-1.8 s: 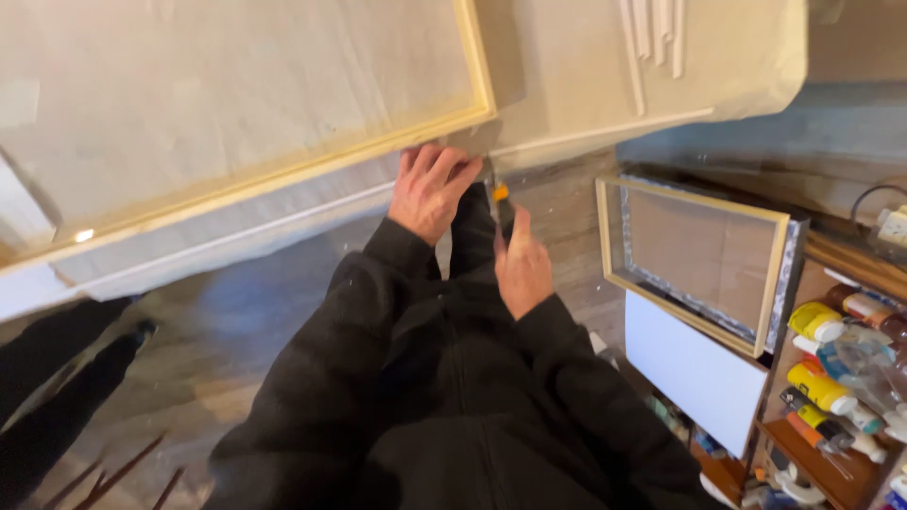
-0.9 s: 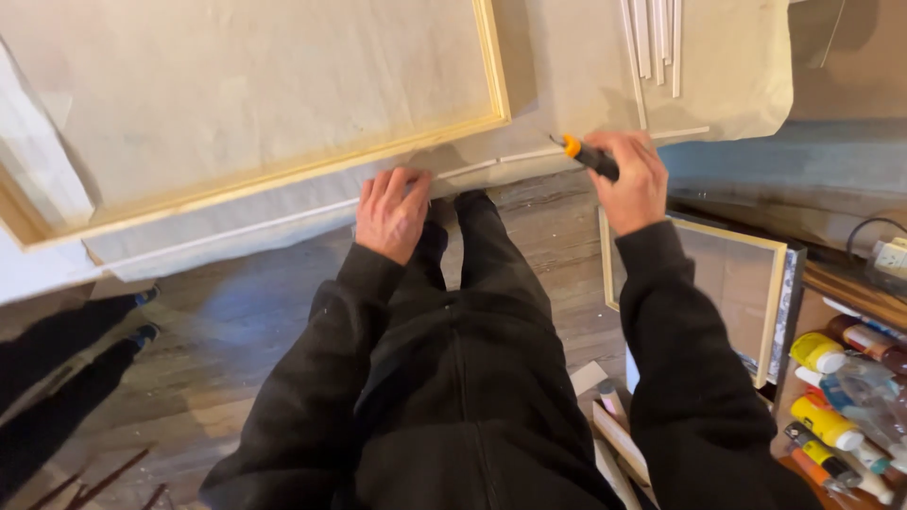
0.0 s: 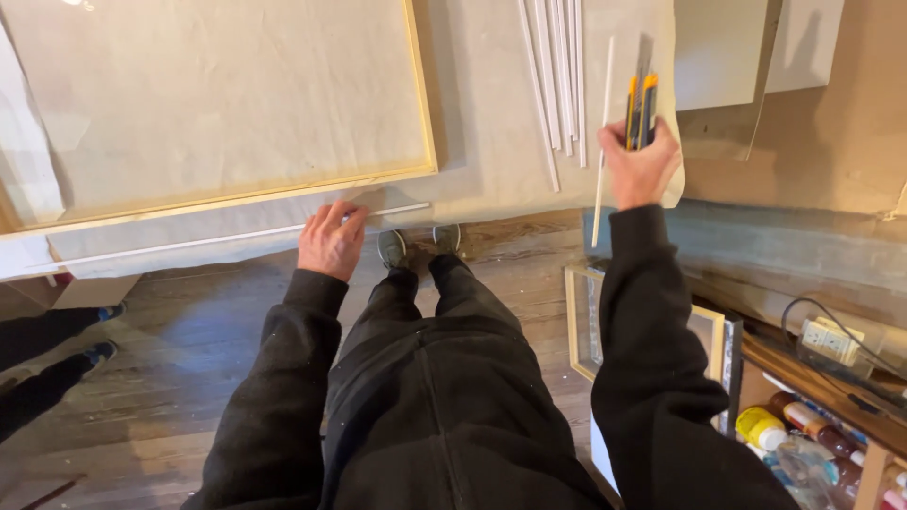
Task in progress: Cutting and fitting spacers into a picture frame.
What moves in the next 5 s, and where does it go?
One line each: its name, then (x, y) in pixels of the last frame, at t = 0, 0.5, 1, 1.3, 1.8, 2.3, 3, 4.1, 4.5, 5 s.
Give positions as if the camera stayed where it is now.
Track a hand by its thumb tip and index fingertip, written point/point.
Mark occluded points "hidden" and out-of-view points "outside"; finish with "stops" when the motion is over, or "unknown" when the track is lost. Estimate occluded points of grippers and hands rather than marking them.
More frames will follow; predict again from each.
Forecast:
black and yellow utility knife: (642, 102) (640, 76) (492, 191) (508, 200) (457, 259) (331, 329) (164, 459) (163, 469) (181, 478) (178, 461)
long white spacer strip: (234, 235) (241, 232) (244, 227) (265, 298) (293, 405) (167, 454) outside outside outside outside
short white spacer strip: (604, 142) (606, 83) stops
left hand: (359, 219)/(364, 214) (361, 221)/(363, 207) (392, 215)/(394, 215) (399, 263)/(412, 253) (350, 373)/(356, 347) (203, 421)/(207, 415) outside outside outside outside
right hand: (600, 127)/(624, 135) (603, 100)/(618, 102) (453, 224)/(474, 218) (440, 239)/(470, 230) (368, 329)/(412, 302) (254, 374)/(290, 365) (105, 480)/(134, 479) (115, 498)/(143, 485) (123, 496)/(146, 493) (136, 482)/(156, 481)

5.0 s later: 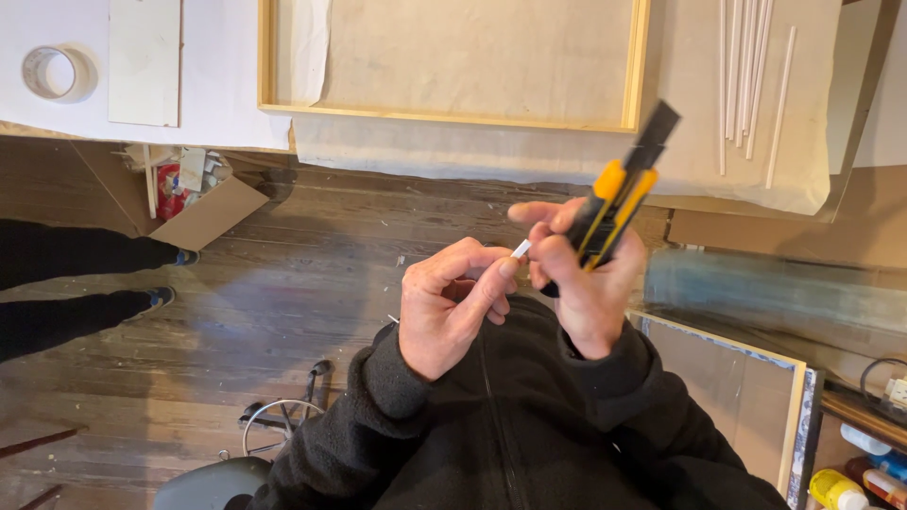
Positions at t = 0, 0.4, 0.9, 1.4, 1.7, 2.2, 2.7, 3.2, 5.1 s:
black and yellow utility knife: (614, 201) (622, 212) (616, 213) (614, 205) (635, 200) (617, 196) (624, 197) (591, 216) hidden
long white spacer strip: (482, 275) (470, 283) (476, 282) (470, 289) (484, 280) (469, 291) (478, 278) (471, 275) hidden
left hand: (509, 266)/(519, 268) (506, 258)/(518, 261) (506, 261)/(517, 267) (518, 263)/(522, 269) (520, 264)/(527, 270) (517, 259)/(525, 262) (508, 264)/(516, 254) (495, 247)/(497, 241) outside
right hand: (539, 235)/(561, 233) (523, 244)/(559, 242) (530, 242)/(559, 238) (518, 238)/(554, 235) (568, 234)/(584, 230) (519, 245)/(561, 226) (530, 245)/(570, 233) (502, 244)/(540, 240) unknown

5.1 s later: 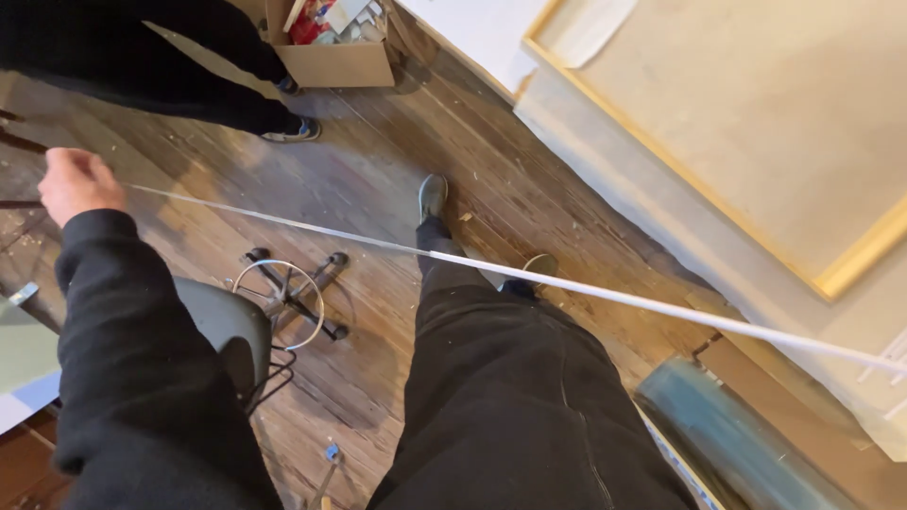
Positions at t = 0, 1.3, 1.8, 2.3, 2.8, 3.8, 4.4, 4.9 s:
long white spacer strip: hidden hidden hidden hidden (726, 221) (767, 254) (851, 277) (906, 308)

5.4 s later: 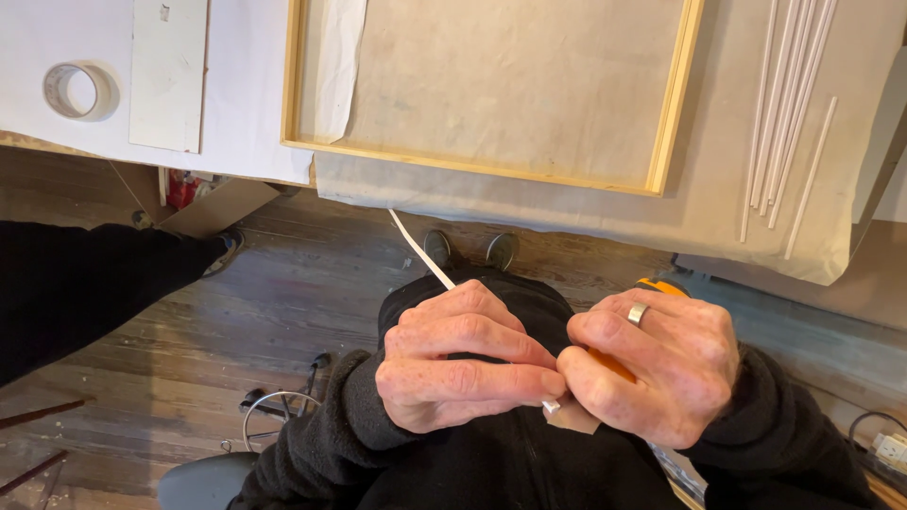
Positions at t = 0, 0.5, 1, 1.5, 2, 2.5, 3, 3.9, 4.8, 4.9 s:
black and yellow utility knife: (612, 360) (613, 355) (614, 342) (597, 358) (623, 360) (605, 312) (597, 289) (595, 280) stops
long white spacer strip: (453, 288) (446, 297) (415, 319) (406, 339) (412, 278) (466, 237) (500, 236) (479, 232) (501, 234) (502, 233)
left hand: (543, 393)/(551, 387) (554, 393)/(566, 385) (571, 396)/(576, 392) (568, 395)/(582, 383) (545, 326)/(561, 315) (576, 246)/(582, 247) stops
right hand: (541, 366)/(574, 358) (547, 375)/(576, 360) (566, 385)/(575, 361) (574, 391)/(566, 362) (600, 350)/(605, 349) (595, 308)/(605, 296) (588, 285)/(603, 265) (585, 275)/(596, 255) stops

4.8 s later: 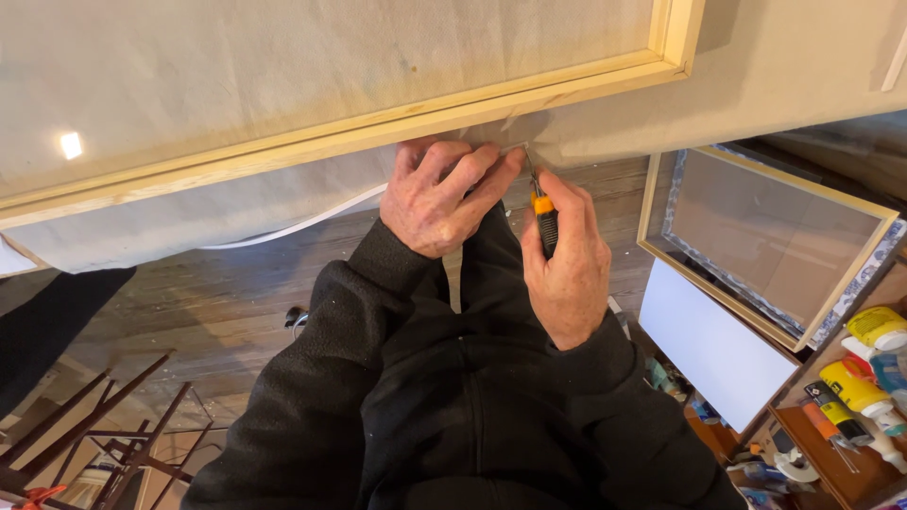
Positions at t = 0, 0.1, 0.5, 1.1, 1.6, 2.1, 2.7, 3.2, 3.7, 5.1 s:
black and yellow utility knife: (544, 214) (544, 213) (544, 210) (542, 206) (543, 205) (540, 210) (537, 209) (584, 198) (583, 177) outside
long white spacer strip: (354, 203) (355, 202) (349, 203) (342, 206) (337, 206) (350, 203) (347, 203) (355, 199) (346, 209) (304, 462)
left hand: (497, 172)/(521, 150) (497, 173)/(522, 151) (497, 174)/(521, 150) (497, 173)/(523, 151) (498, 181)/(521, 159) (498, 182)/(524, 158) (495, 180)/(517, 159) (500, 179)/(510, 169) (482, 159)/(490, 155) (356, 416)/(339, 417)
right hand: (532, 207)/(542, 170) (531, 209)/(543, 173) (531, 207)/(543, 173) (529, 203)/(541, 181) (529, 206)/(539, 187) (527, 208)/(537, 187) (520, 206)/(529, 186) (544, 173)/(557, 164) (543, 159)/(558, 156) outside

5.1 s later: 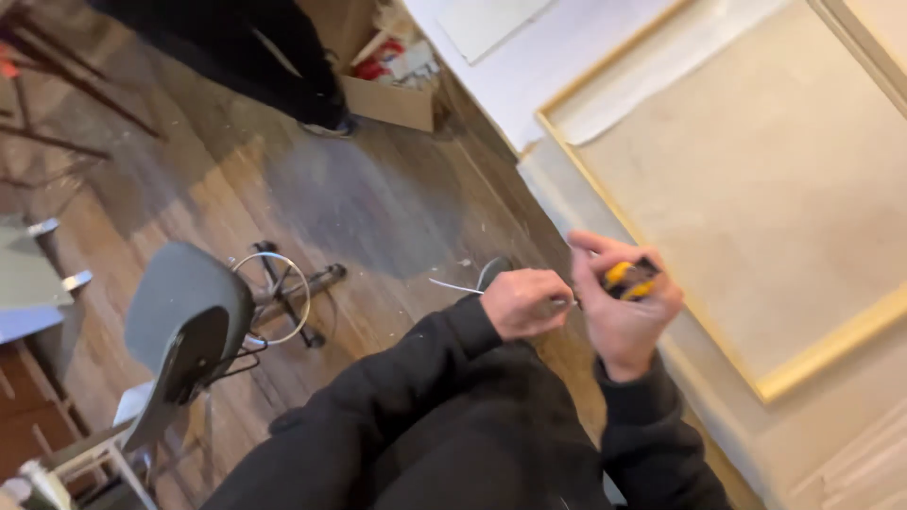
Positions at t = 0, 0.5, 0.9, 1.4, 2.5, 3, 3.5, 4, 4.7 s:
black and yellow utility knife: (628, 279) (697, 376) (714, 430) outside outside outside outside outside outside
long white spacer strip: (489, 295) (648, 338) (649, 322) (600, 294) (710, 392) (713, 394) (713, 398) (716, 405) (678, 395)
left hand: (565, 321)/(568, 310) (679, 317)/(693, 290) (645, 131)/(649, 104) (467, 50)/(473, 44) (694, 477)/(724, 476) outside outside outside outside
right hand: (571, 253)/(589, 278) (636, 339)/(663, 326) (651, 414)/(659, 402) outside (726, 495)/(749, 498) (692, 494)/(736, 508) (701, 495)/outside (693, 509)/outside outside

